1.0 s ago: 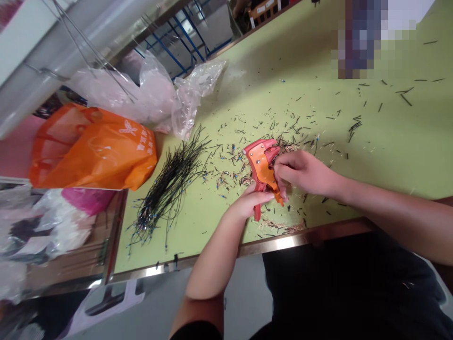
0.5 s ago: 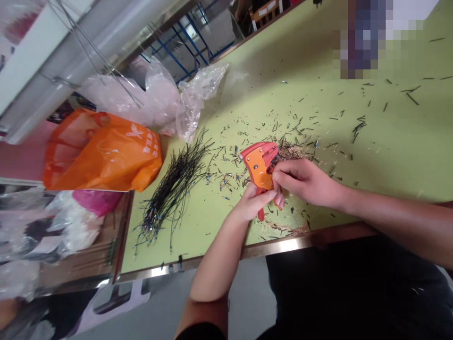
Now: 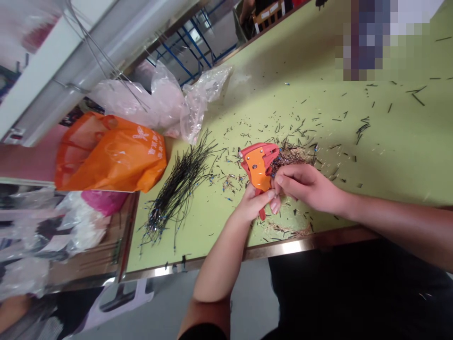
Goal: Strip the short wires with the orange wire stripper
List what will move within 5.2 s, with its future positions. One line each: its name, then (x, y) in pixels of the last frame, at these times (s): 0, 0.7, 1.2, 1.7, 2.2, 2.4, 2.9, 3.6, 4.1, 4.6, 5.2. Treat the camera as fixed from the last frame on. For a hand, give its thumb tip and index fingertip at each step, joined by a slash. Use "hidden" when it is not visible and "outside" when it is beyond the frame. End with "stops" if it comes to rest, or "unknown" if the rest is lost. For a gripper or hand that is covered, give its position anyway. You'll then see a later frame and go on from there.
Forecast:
orange wire stripper: (257, 167) (260, 168) (262, 171) (261, 172) (252, 166) (258, 165) (263, 166) (268, 168) (270, 168) (268, 168) (257, 160)
short black wire: (274, 176) (279, 169) (277, 175) (276, 176) (276, 171) (281, 151) (281, 152) (286, 155) (286, 156) (285, 154) (282, 142)
left hand: (275, 191)/(272, 196) (276, 195)/(279, 194) (280, 196)/(282, 195) (280, 196)/(274, 202) (274, 192)/(277, 188) (275, 188)/(281, 174) (270, 183)/(282, 186) (274, 186)/(283, 190) (280, 186)/(282, 193) (278, 185)/(281, 191) (271, 175)/(272, 186)
right hand: (273, 179)/(282, 197) (280, 177)/(285, 189) (278, 181)/(286, 196) (273, 186)/(284, 197) (279, 172)/(284, 189) (286, 153)/(285, 165) (286, 151)/(290, 150) (296, 156)/(299, 154) (297, 159)/(291, 150) (290, 157)/(291, 151) (287, 144)/(284, 151)

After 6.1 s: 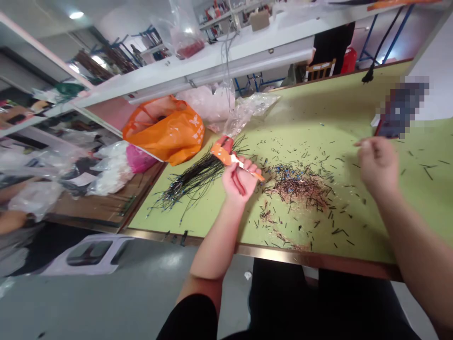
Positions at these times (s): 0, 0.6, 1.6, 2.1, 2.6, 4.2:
orange wire stripper: (226, 155) (276, 173) (280, 176) (282, 172) (222, 155) (262, 163)
left hand: (234, 157)/(236, 163) (279, 190)/(285, 195) (290, 193)/(284, 201) (288, 188)/(285, 199) (233, 161)/(234, 167) (273, 178)/(278, 176)

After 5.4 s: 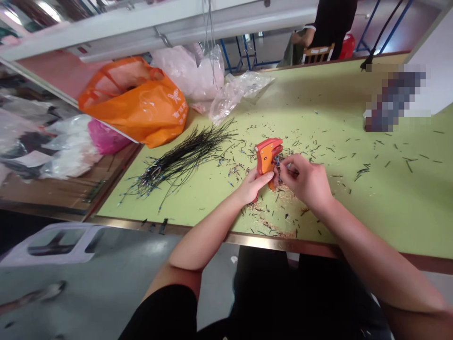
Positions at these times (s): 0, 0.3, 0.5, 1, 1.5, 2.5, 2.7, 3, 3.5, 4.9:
orange wire stripper: (266, 159) (263, 159) (261, 160) (260, 161) (261, 160) (271, 163) (272, 165) (275, 167) (273, 167) (270, 163)
short black wire: (280, 166) (279, 168) (275, 171) (274, 173) (272, 173) (291, 154) (289, 157) (293, 158) (295, 159) (284, 169)
left hand: (274, 173)/(277, 176) (277, 174)/(274, 180) (277, 176)/(272, 186) (275, 178)/(273, 183) (274, 174)/(267, 185) (274, 179)/(280, 185) (275, 182)/(280, 187) (279, 184)/(282, 189) (284, 185)/(273, 194) (278, 182)/(281, 180)
right hand: (283, 166)/(283, 169) (283, 169)/(283, 173) (279, 172)/(280, 177) (277, 175)/(277, 179) (275, 176)/(274, 178) (294, 154)/(295, 159) (294, 156)/(296, 161) (300, 161)/(299, 159) (298, 160)/(298, 159) (290, 173)/(293, 181)

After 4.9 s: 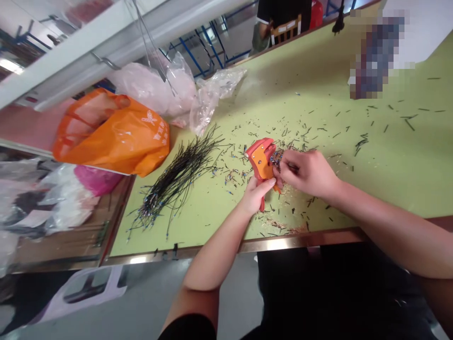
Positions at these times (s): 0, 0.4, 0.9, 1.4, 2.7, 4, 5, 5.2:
short black wire: (277, 164) (276, 166) (275, 170) (275, 171) (284, 153) (286, 152) (278, 150) (279, 152)
left hand: (275, 179)/(279, 175) (275, 180)/(279, 179) (280, 181)/(276, 189) (279, 182)/(275, 193) (271, 182)/(278, 188) (274, 183)/(279, 189) (267, 178)/(274, 185) (269, 178)/(274, 186)
right hand: (284, 166)/(290, 174) (282, 171)/(287, 177) (280, 174)/(286, 179) (279, 177)/(285, 182) (291, 153)/(297, 163) (289, 156)/(295, 162) (286, 155)/(281, 150) (285, 155)/(285, 150)

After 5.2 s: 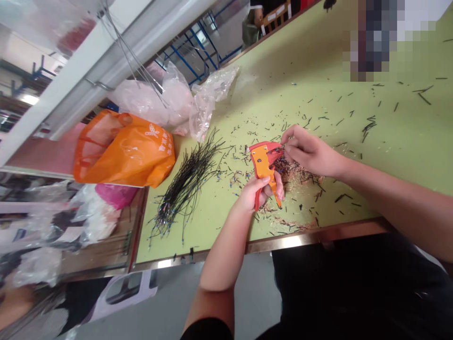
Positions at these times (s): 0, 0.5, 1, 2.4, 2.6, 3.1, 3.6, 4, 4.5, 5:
orange wire stripper: (261, 162) (260, 162) (262, 163) (201, 157) (232, 156) (259, 162) (258, 164) (258, 168) (258, 166) (256, 164)
short black wire: (279, 148) (280, 148) (281, 149) (319, 89) (286, 136) (275, 162) (273, 168) stops
left hand: (270, 177)/(278, 184) (270, 177)/(276, 186) (277, 178)/(272, 189) (212, 160)/(218, 169) (249, 166)/(253, 169) (275, 178)/(277, 179) (275, 179)/(278, 178) (277, 182)/(278, 189) (278, 177)/(274, 193) (274, 174)/(267, 189)
right hand: (285, 151)/(284, 145) (285, 151)/(286, 144) (283, 151)/(285, 145) (319, 95)/(318, 106) (292, 137)/(293, 145) (281, 165)/(285, 170) (278, 176)/(286, 179) (275, 178)/(283, 183) (271, 178)/(282, 185) (270, 173)/(279, 180)

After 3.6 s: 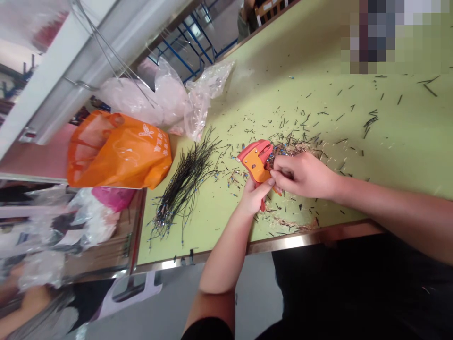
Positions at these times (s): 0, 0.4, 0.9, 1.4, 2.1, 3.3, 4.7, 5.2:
orange wire stripper: (256, 164) (256, 168) (255, 166) (253, 164) (254, 163) (268, 168) (263, 160) (258, 162)
short black wire: (271, 168) (269, 172) (268, 172) (268, 169) (279, 142) (284, 148) hidden hidden
left hand: (273, 179)/(276, 177) (275, 182)/(277, 189) (276, 178)/(273, 194) (271, 175)/(266, 190) (265, 182)/(276, 180) (281, 182)/(280, 191) (276, 171)/(276, 179) (272, 173)/(274, 179)
right hand: (276, 176)/(284, 179) (273, 179)/(282, 184) (269, 179)/(280, 185) (268, 174)/(277, 180) (288, 140)/(283, 148) (287, 150)/(279, 145) unknown

